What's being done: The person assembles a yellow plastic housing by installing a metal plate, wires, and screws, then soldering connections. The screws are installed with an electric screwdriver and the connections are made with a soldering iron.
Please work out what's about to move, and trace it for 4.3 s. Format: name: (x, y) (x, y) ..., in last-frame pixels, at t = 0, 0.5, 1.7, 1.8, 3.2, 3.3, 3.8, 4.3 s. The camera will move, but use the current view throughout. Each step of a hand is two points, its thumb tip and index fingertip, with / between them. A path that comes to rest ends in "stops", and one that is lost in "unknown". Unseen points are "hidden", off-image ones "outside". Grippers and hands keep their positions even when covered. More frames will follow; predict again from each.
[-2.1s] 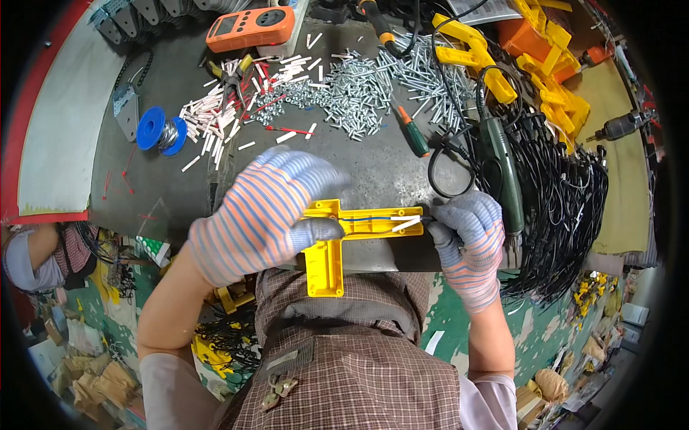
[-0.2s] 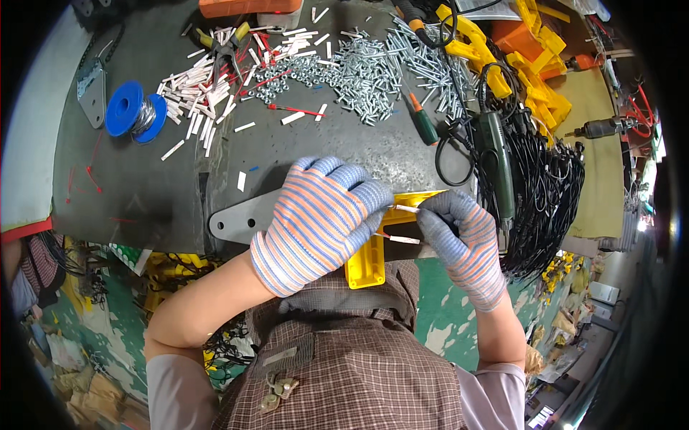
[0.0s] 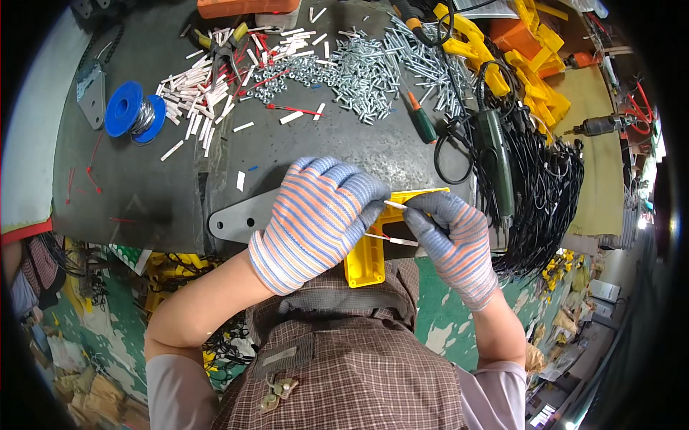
green and orange hand screwdriver: (421, 118) (421, 118) (421, 118) (421, 118) (424, 109) (438, 107) (453, 218) (439, 218)
left hand: (375, 212)/(375, 192) (379, 199)/(370, 183) (372, 192)/(367, 173) (372, 193)/(367, 174) (364, 192)/(358, 166) (367, 191)/(359, 166) (366, 190)/(359, 170) (368, 195)/(365, 171)
right hand: (412, 217)/(409, 208) (390, 239)/(398, 225) (392, 218)/(398, 213) (392, 219)/(400, 213) (419, 110)/(432, 104) (436, 108)/(443, 101) (468, 228)/(459, 215) (466, 236)/(446, 216)

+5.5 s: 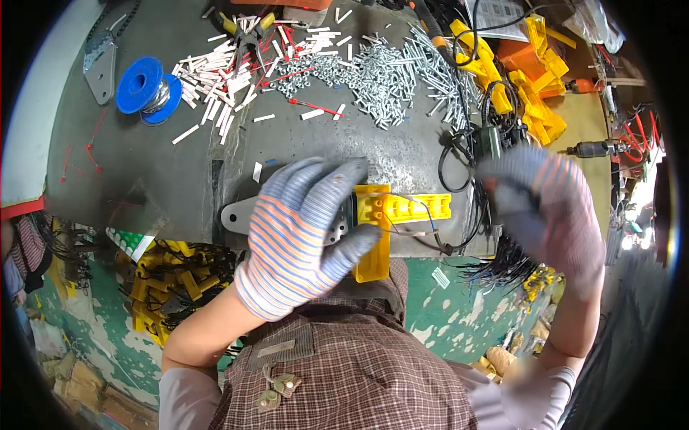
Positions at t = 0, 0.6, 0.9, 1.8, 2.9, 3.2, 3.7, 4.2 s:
yellow housing half with metal plate: (372, 218) (369, 217) (347, 211) (355, 217) (347, 210) (358, 213) (350, 210) (349, 212)
yellow housing cover: (483, 64) (483, 64) (483, 64) (483, 64) (483, 64) (483, 64) (471, 65) (469, 61)
green and orange hand screwdriver: (502, 191) (408, 138) stops
left hand: (385, 252)/(369, 169) (347, 245)/(344, 176) (322, 240)/(324, 173) (375, 196)/(377, 115) (336, 254)/(342, 243) (341, 231)/(362, 210) (337, 225)/(374, 198) (331, 228)/(374, 196)
right hand: (494, 190)/(483, 170) (451, 263)/(457, 248) (446, 224)/(451, 210) (445, 217)/(437, 197) (372, 209)/(384, 194) (382, 205)/(388, 187) (481, 60)/(494, 59) (474, 59)/(486, 63)

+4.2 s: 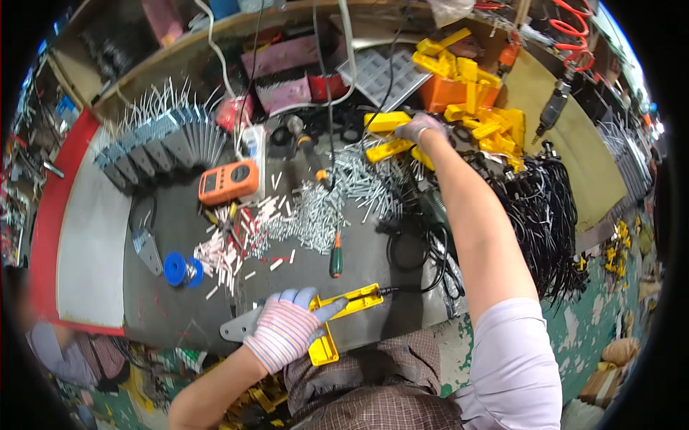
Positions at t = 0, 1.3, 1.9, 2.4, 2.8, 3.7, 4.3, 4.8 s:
yellow housing half with metal plate: (322, 319) (322, 315) (304, 321) (305, 306) (309, 312) (302, 316) stops
yellow housing cover: (401, 137) (426, 283) (325, 320) (322, 302) (325, 307) (321, 316) stops
green and orange hand screwdriver: (336, 256) (336, 256) (336, 256) (336, 256) (336, 256) (349, 232) (358, 196) (355, 199)
left hand: (320, 333)/(343, 302) (324, 328)/(344, 300) (320, 380)/(321, 371) (325, 338)/(327, 309) (342, 346)/(344, 315) (315, 299)/(312, 278) (298, 246)/(301, 232) (285, 264)/(292, 253)
right hand: (400, 134)/(416, 125) (390, 274)/(389, 276) (350, 321)/(338, 290) (350, 294)/(341, 269) (348, 294)/(338, 275) (352, 244)/(360, 226) (357, 216)/(358, 204) (362, 220)/(352, 215)

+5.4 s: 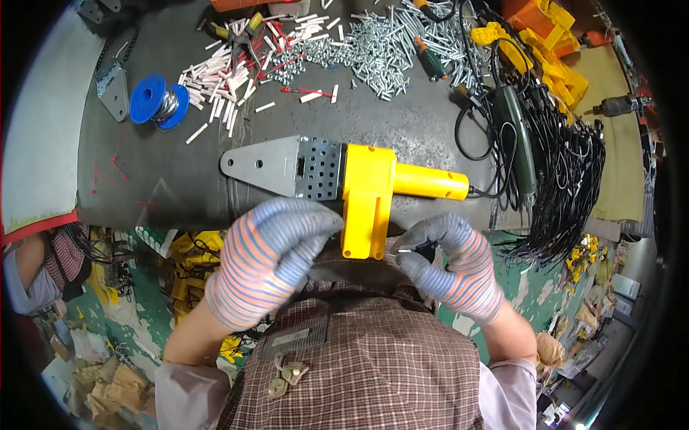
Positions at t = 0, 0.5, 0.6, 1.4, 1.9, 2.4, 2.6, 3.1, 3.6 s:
yellow housing half with metal plate: (349, 181) (347, 183) (345, 181) (365, 183) (361, 182) (353, 185) (348, 184) (346, 190) (348, 190)
left hand: (323, 240)/(329, 222) (336, 275)/(361, 256) (340, 274)/(365, 258) (385, 247)/(384, 218) (390, 260)/(381, 214) (347, 93)/(356, 86) (342, 92)/(348, 85) (461, 175)/(461, 159) (429, 201)/(438, 165)
right hand: (406, 256)/(410, 240) (387, 274)/(392, 255) (386, 273)/(391, 255) (377, 154)/(381, 139) (386, 105)/(379, 96) (472, 179)/(479, 166) (462, 213)/(478, 199) (440, 213)/(457, 201) (443, 210)/(448, 198)

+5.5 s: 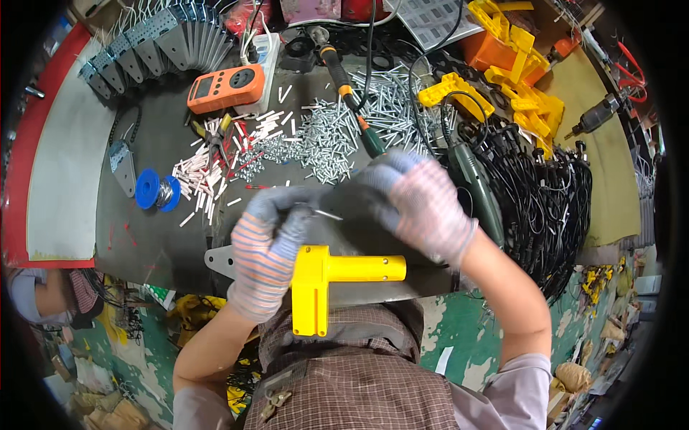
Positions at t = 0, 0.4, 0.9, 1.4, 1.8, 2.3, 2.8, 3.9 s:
dark green electric screwdriver: (476, 193) (476, 193) (476, 193) (476, 193) (476, 193) (476, 193) (478, 184) (446, 243)
long silver screw: (327, 215) (310, 237) (332, 250) hidden hidden hidden hidden hidden
left hand: (313, 214)/(311, 198) (296, 235)/(298, 218) (339, 242)/(344, 224) (363, 250)/(366, 233) (351, 255)/(354, 239) (340, 261)/(335, 245) (345, 259)/(363, 225) (369, 278)/(367, 245)
right hand: (371, 200)/(370, 186) (381, 158)/(381, 153) (361, 294)/(374, 282) (357, 283)/(366, 272) (357, 272)/(360, 266) (351, 325)/(348, 295) (479, 209)/(493, 172) (424, 265)/(416, 193)

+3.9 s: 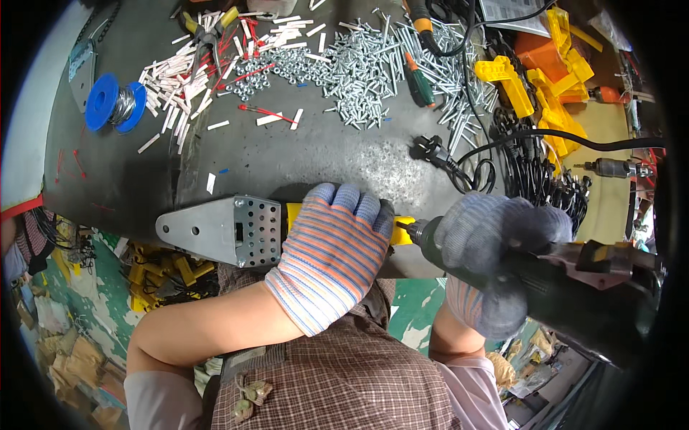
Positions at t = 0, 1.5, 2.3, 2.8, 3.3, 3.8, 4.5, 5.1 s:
yellow housing half with metal plate: (299, 233) (269, 250) (295, 236) (314, 201) (322, 199) (319, 202) (313, 201) (315, 253)
yellow housing cover: (328, 233) (302, 251) (328, 236) (348, 200) (349, 204) (347, 204) (340, 203) (341, 256)
dark green electric screwdriver: (538, 282) (524, 369) (363, 372) (498, 415) (490, 367) outside (400, 412) (546, 293)
left hand: (374, 250)/(378, 211) (331, 328)/(322, 300) (328, 296)/(336, 283) (342, 263)/(363, 222) (318, 210)/(310, 143) (324, 211)/(318, 142) (325, 211)/(317, 143) (313, 266)/(305, 199)
right hand: (502, 293)/(520, 209) (518, 404)/(634, 228) (353, 337)/(373, 213) (496, 425)/(599, 279) (434, 343)/(486, 257) outside (362, 392)/(385, 338) (634, 303)/(633, 205)

